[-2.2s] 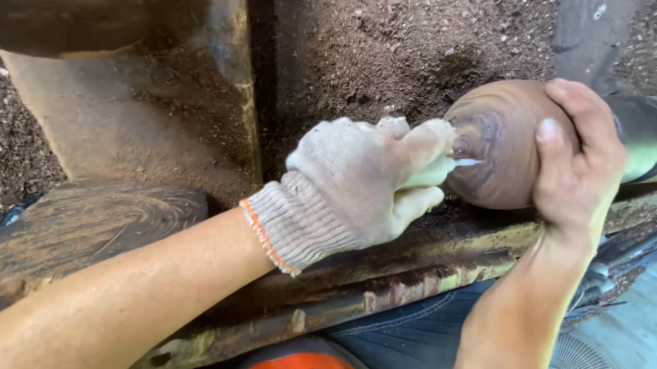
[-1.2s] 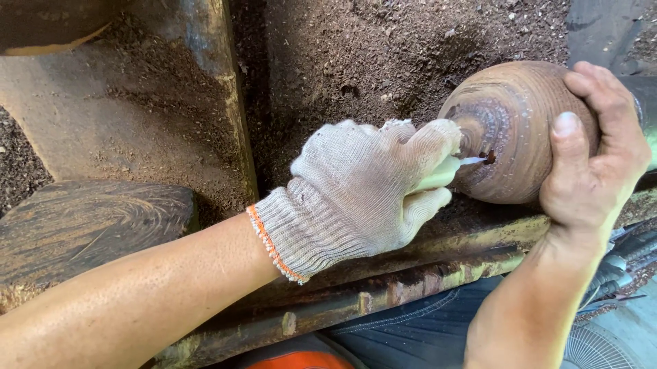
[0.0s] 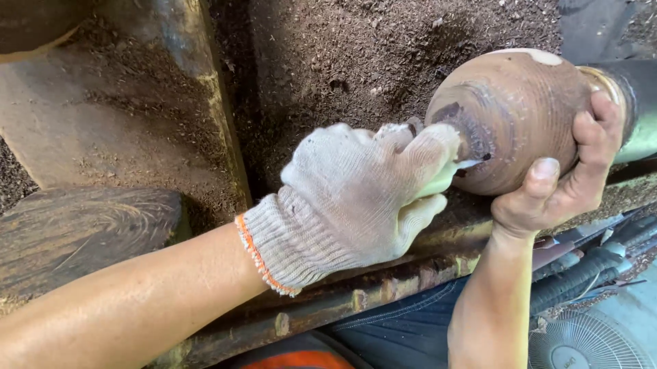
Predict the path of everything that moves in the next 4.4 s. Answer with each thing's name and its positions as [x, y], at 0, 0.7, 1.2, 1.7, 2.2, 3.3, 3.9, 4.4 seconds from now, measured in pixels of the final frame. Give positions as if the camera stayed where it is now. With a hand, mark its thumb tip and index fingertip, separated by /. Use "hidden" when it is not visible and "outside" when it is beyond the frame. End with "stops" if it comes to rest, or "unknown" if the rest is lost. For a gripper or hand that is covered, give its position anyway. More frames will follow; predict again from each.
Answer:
small white glue bottle with thin nozzle: [436, 180] [432, 186] [428, 185] [426, 187] [140, 128] [69, 104] [130, 126] [125, 149]
small round unfinished wooden vase: [509, 121] [520, 128] [528, 149] [498, 161] [390, 183] [390, 183] [400, 164] [448, 151]
left hand: [442, 204]/[447, 147] [435, 209]/[442, 155] [434, 208]/[441, 150] [431, 204]/[434, 146] [207, 163]/[74, 1] [145, 152]/outside [183, 184]/[116, 34] [179, 210]/[92, 21]
right hand: [542, 164]/[577, 115] [554, 156]/[586, 107] [557, 102]/[571, 74] [553, 95]/[563, 69] [382, 136]/[376, 110] [380, 179]/[348, 159] [442, 118]/[457, 78] [445, 132]/[438, 99]

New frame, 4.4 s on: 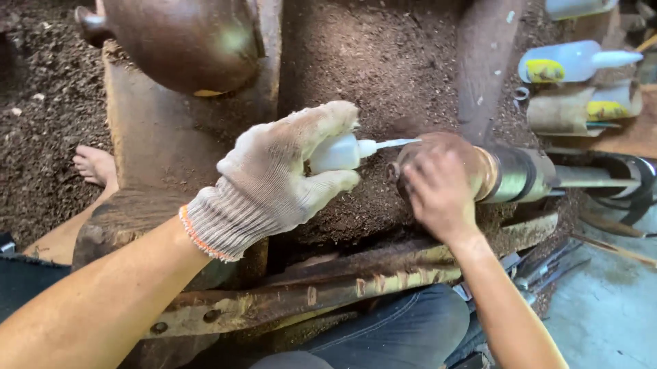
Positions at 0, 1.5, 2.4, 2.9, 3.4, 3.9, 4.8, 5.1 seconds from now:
small white glue bottle with thin nozzle: [337, 154] [425, 171] [418, 191] [414, 197] [411, 195] [403, 187] [326, 146] [313, 144]
small round unfinished wooden vase: [443, 162] [473, 165] [465, 165] [460, 164] [457, 163] [452, 164] [428, 171] [428, 171]
left hand: [351, 180]/[347, 112] [438, 189]/[427, 155] [429, 203]/[422, 166] [424, 209]/[418, 174] [421, 206]/[409, 181] [416, 199]/[404, 171] [333, 164]/[330, 112] [328, 165]/[322, 120]
right hand: [416, 176]/[412, 158] [487, 150]/[484, 141] [483, 149]/[480, 138] [481, 150]/[478, 137] [481, 146]/[478, 136] [486, 148]/[476, 138] [303, 207]/[299, 190] [304, 215]/[300, 198]

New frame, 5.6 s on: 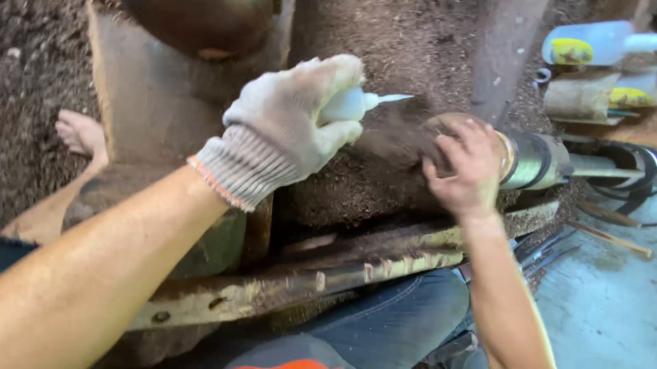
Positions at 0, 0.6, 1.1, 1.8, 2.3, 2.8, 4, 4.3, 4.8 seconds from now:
small white glue bottle with thin nozzle: [344, 106] [357, 119] [353, 123] [386, 161] [419, 174] [418, 173] [417, 174] [420, 174] [420, 179]
small round unfinished wooden vase: [456, 149] [456, 149] [462, 159] [482, 157] [491, 161] [486, 160] [473, 160] [472, 159] [466, 161]
left hand: [359, 127]/[352, 84] [370, 146]/[371, 92] [369, 149]/[369, 96] [398, 180]/[400, 138] [430, 191]/[432, 154] [427, 189]/[431, 153] [424, 188]/[430, 153] [426, 188]/[431, 151] [422, 189]/[434, 158]
right hand: [427, 162]/[432, 148] [440, 153]/[431, 142] [458, 129]/[480, 97] [472, 175]/[490, 154] [486, 180]/[498, 159] [485, 179]/[497, 159] [480, 179]/[494, 158] [481, 180]/[494, 159] [474, 176]/[489, 156]

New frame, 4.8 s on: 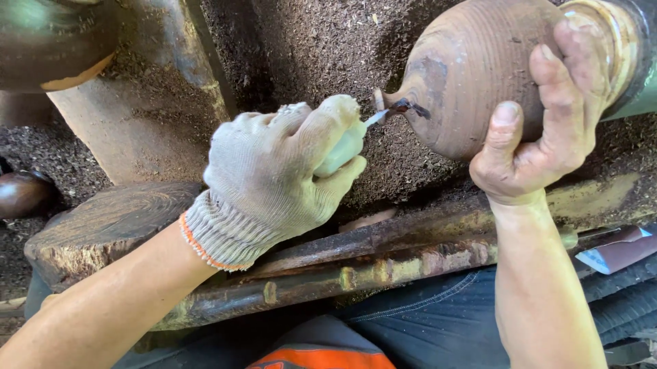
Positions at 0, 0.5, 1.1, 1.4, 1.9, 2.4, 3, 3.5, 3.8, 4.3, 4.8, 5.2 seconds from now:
small white glue bottle with thin nozzle: [342, 150] [334, 155] [326, 157] [322, 155] [346, 144] [304, 154] [49, 178] [11, 166] [66, 164] [80, 188] [75, 193] [51, 195]
left hand: [363, 160]/[351, 109] [357, 164]/[344, 112] [351, 166]/[335, 113] [345, 163]/[328, 110] [368, 159]/[352, 100] [330, 170]/[300, 108] [84, 200]/outside [57, 191]/outside [103, 192]/[29, 114] [114, 214]/[44, 138] [108, 224]/[45, 140] [89, 220]/[4, 135]
right hand: [506, 101]/[539, 47] [501, 100]/[532, 48] [498, 99]/[528, 48] [497, 102]/[530, 51] [500, 105]/[531, 45] [514, 121]/[561, 83] [222, 187]/[224, 161] [311, 194]/[279, 169] [348, 121]/[319, 81] [388, 113]/[352, 81] [381, 130]/[372, 101] [381, 84]/[387, 66]

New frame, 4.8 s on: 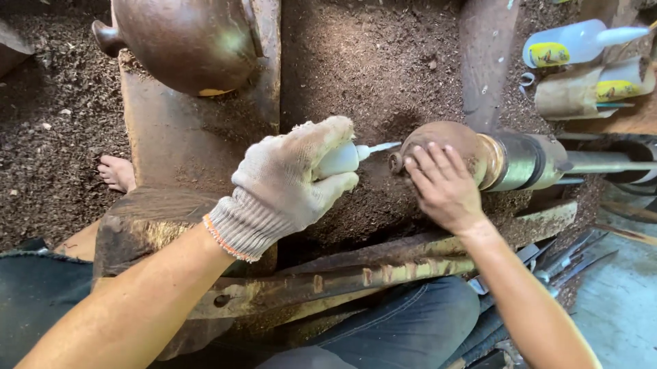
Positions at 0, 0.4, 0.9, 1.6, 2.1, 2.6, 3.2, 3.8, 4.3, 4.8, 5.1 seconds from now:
small white glue bottle with thin nozzle: [338, 160] [335, 157] [338, 161] [410, 165] [417, 160] [414, 170] [410, 187] [408, 180] [400, 173] [400, 176] [395, 177]
left hand: [356, 181]/[350, 127] [353, 176]/[347, 119] [356, 180]/[351, 125] [425, 179]/[415, 147] [430, 174]/[421, 141] [426, 186]/[418, 148] [418, 203]/[417, 167] [416, 195]/[414, 155] [409, 188]/[408, 153] [405, 189]/[407, 153] [400, 188]/[400, 154]
right hand: [412, 173]/[410, 157] [413, 149]/[416, 142] [397, 182]/[417, 135] [482, 175]/[488, 151] [486, 177]/[492, 156] [484, 176]/[490, 154] stops

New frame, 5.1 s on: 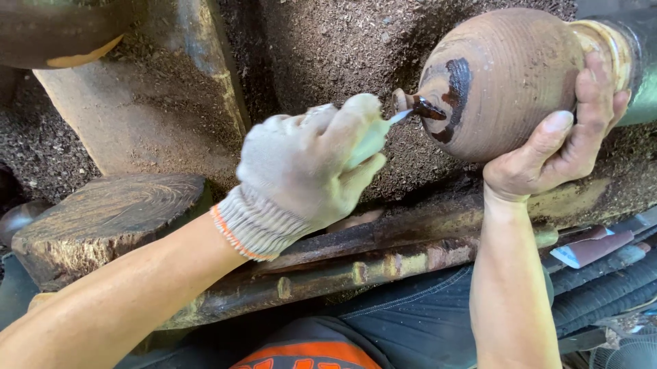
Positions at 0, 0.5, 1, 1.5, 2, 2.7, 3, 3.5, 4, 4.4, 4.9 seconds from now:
small white glue bottle with thin nozzle: [368, 142] [356, 147] [357, 142] [371, 138] [181, 156] [96, 162] [96, 139] [129, 151] [115, 155] [119, 161] [191, 159]
small round unfinished wooden vase: [498, 85] [493, 86] [494, 84] [491, 83] [473, 81] stops
left hand: [382, 157]/[370, 103] [373, 163]/[360, 110] [376, 159]/[364, 107] [386, 154]/[376, 98] [221, 184]/[170, 87] [123, 193]/[55, 96] [131, 172]/[49, 72] [160, 182]/[94, 93] [148, 188]/[72, 83] [154, 192]/[94, 93] [227, 188]/[190, 102]
right hand: [561, 121]/[581, 73] [551, 117]/[574, 71] [551, 115]/[574, 69] [549, 116]/[572, 68] [357, 196]/[352, 177] [304, 171]/[305, 147] [367, 142]/[340, 110] [403, 113]/[379, 57] [439, 172]/[411, 139] [407, 158]/[403, 84] [388, 186]/[384, 144]

